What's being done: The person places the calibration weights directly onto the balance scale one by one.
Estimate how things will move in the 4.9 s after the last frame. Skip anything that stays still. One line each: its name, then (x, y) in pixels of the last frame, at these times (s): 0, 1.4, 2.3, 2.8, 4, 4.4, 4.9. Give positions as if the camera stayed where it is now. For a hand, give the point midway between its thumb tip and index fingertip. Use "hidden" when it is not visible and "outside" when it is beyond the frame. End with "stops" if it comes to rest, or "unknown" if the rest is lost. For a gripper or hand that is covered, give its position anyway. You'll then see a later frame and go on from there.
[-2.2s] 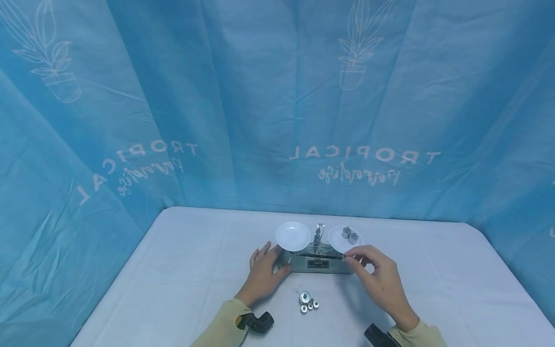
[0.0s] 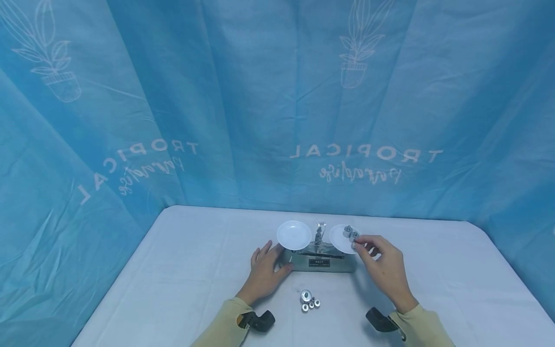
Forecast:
right hand: (359, 244) (345, 256) (328, 275) (319, 288) (315, 301) stops

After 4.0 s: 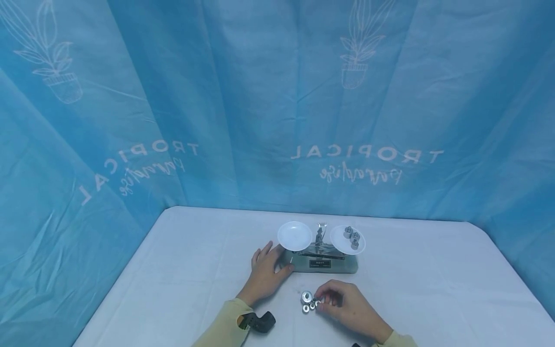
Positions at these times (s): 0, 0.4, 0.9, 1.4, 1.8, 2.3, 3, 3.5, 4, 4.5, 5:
small silver calibration weight: (317, 305) (317, 303) (317, 304) (317, 305) (319, 305) (320, 303) (322, 296) (326, 286) (332, 277) (336, 270) (339, 265)
right hand: (315, 302) (315, 303) (317, 305) (319, 304) (320, 304) (321, 300) (324, 293) (327, 284) (333, 276) (339, 268) (340, 262)

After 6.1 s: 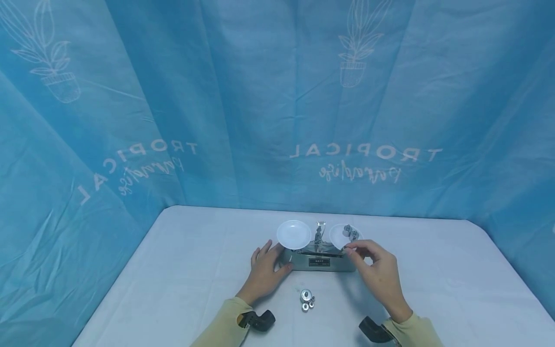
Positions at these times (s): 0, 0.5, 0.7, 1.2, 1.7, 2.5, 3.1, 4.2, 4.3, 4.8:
right hand: (349, 249) (351, 246) (351, 246) (352, 246) (354, 245) (344, 250) (325, 266) (310, 285) (309, 287) (305, 293)

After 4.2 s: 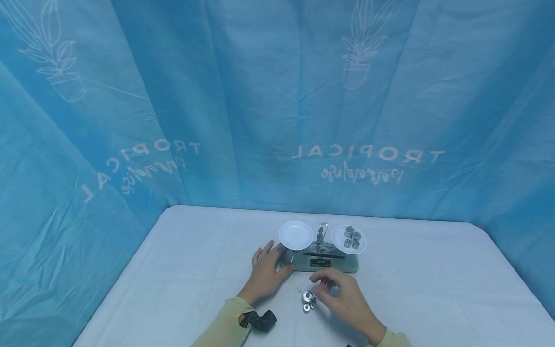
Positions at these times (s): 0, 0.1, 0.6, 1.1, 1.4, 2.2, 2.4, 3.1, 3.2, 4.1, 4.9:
large silver calibration weight: (308, 297) (308, 297) (308, 297) (307, 298) (307, 298) (308, 298) (307, 296) (309, 290) (309, 288) (309, 261) (303, 243)
right hand: (312, 286) (311, 287) (307, 293) (306, 296) (305, 296) (307, 294) (307, 292) (311, 284) (312, 282) (311, 257) (304, 240)

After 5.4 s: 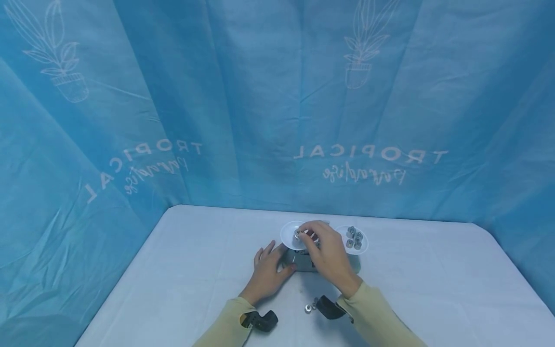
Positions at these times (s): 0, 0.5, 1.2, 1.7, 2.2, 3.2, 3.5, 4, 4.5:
right hand: (300, 233) (295, 229) (291, 227) (291, 226) (294, 226) (308, 253) (307, 268) (307, 292) (306, 303)

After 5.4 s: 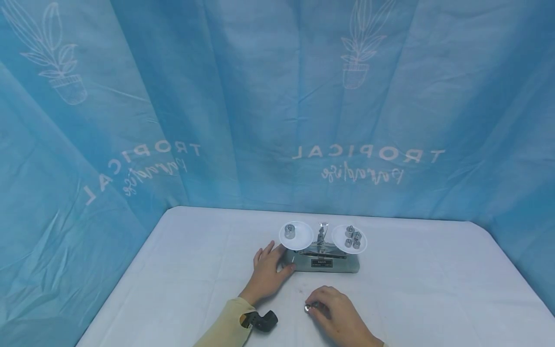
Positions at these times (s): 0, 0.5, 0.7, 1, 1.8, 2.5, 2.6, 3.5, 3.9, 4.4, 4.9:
small silver calibration weight: (308, 308) (308, 309) (308, 309) (308, 307) (309, 288) (306, 275) (305, 273) (300, 254) (297, 249) (293, 243) (291, 241)
right hand: (307, 309) (307, 310) (307, 310) (307, 305) (312, 288) (308, 274) (307, 273) (300, 253) (299, 249) (295, 243) (292, 240)

